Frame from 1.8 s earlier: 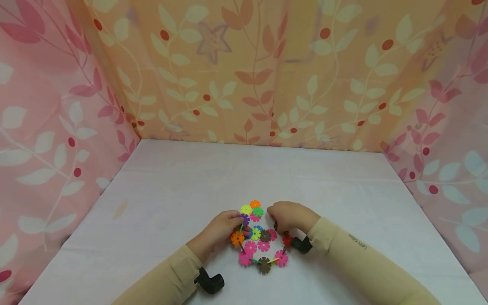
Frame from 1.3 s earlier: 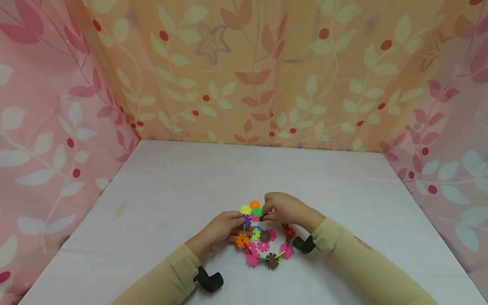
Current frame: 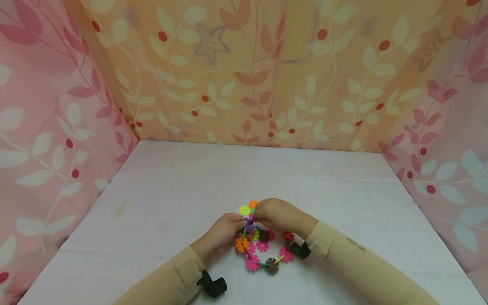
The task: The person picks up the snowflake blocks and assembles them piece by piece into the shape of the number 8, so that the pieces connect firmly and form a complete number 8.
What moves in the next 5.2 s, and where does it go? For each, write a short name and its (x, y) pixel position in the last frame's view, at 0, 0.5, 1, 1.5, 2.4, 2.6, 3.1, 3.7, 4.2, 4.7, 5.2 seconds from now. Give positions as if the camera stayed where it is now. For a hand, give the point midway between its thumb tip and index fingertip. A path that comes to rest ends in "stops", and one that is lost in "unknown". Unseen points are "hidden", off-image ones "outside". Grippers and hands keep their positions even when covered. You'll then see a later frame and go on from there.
pink snowflake block: (271, 236) (271, 236) (271, 236) (269, 228) (260, 216) stops
right hand: (253, 224) (255, 225) (257, 229) (267, 233) (263, 216) stops

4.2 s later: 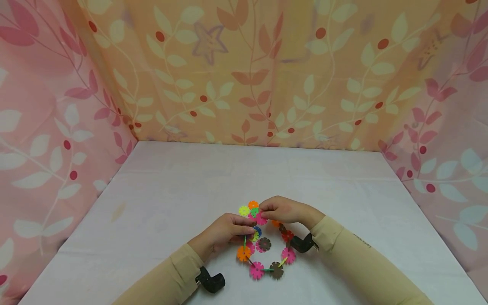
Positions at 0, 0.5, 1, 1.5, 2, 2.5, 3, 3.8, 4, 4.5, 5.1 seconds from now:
pink snowflake block: (261, 219) (261, 219) (261, 219) (261, 220) (260, 220) (251, 222) stops
brown snowflake block: (265, 244) (265, 244) (265, 244) (265, 244) (265, 244) (265, 244) (266, 245) (256, 220) stops
right hand: (263, 219) (262, 219) (263, 219) (262, 221) (259, 221) (264, 226) (265, 243) (256, 224) (256, 223) (255, 224) (259, 222)

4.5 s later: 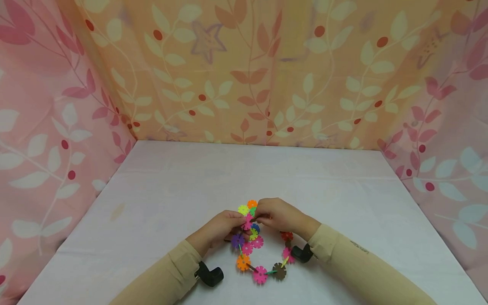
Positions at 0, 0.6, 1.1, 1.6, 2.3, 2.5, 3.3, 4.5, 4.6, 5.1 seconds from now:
right hand: (254, 223) (258, 221) (271, 226) (263, 222) (261, 223) stops

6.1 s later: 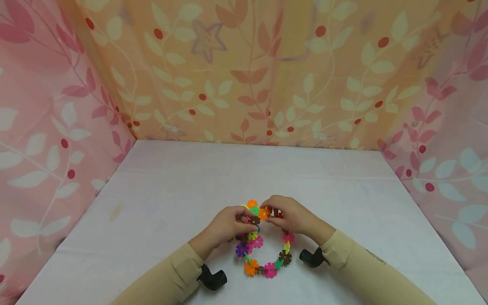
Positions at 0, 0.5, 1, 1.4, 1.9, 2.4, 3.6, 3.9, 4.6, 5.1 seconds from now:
left hand: (255, 226) (257, 225) (257, 226) (259, 227) (260, 226) (259, 227) (265, 225) (265, 226) (261, 221) (263, 222)
right hand: (262, 218) (263, 218) (264, 219) (263, 219) (262, 220) (262, 222) (272, 221) (270, 221) (271, 214) (270, 216)

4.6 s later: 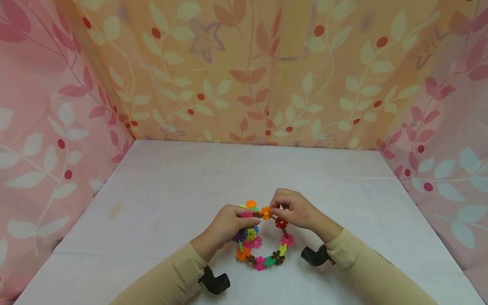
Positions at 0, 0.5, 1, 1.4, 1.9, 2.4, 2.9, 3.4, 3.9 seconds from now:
ring-shaped chain of colorful snowflake blocks: (264, 238) (264, 240) (267, 242) (272, 242) (285, 238) (292, 232) stops
dark brown snowflake block: hidden hidden hidden (256, 217) (273, 217) (281, 212) (274, 213) stops
pink snowflake block: (247, 215) (248, 215) (253, 215) (264, 216) (280, 213) (289, 209) (280, 209) stops
brown snowflake block: (257, 214) (258, 215) (262, 215) (274, 216) (289, 214) (297, 212) (288, 208) stops
left hand: (260, 222) (262, 223) (266, 221) (267, 222) (265, 226) (259, 239) (252, 233) (254, 241) (249, 239)
right hand: (269, 214) (269, 216) (273, 217) (287, 220) (302, 221) (305, 216) (297, 203) (281, 241) (280, 248)

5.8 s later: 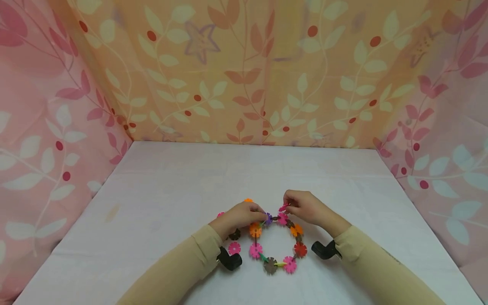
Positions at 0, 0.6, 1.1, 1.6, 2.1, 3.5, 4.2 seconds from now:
ring-shaped chain of colorful snowflake blocks: (278, 242) (279, 247) (280, 247) (280, 249) (281, 247) (271, 252) (271, 252)
dark brown snowflake block: (275, 219) (276, 222) (277, 223) (277, 224) (281, 222) (277, 228) (277, 228)
pink snowflake block: (283, 219) (285, 222) (285, 223) (286, 225) (291, 226) (285, 232) (285, 232)
brown snowflake block: (291, 224) (292, 227) (294, 228) (295, 230) (297, 232) (290, 239) (290, 239)
pink snowflake block: (284, 208) (275, 214) (276, 215) (274, 217) (281, 217) (275, 222) (275, 222)
pink snowflake block: (234, 248) (234, 248) (234, 248) (234, 248) (234, 248) (235, 247) (271, 213)
left hand: (266, 219) (265, 221) (266, 222) (265, 223) (263, 216) (232, 248) (267, 213)
right hand: (285, 209) (275, 214) (276, 216) (273, 219) (279, 220) (278, 216) (276, 212)

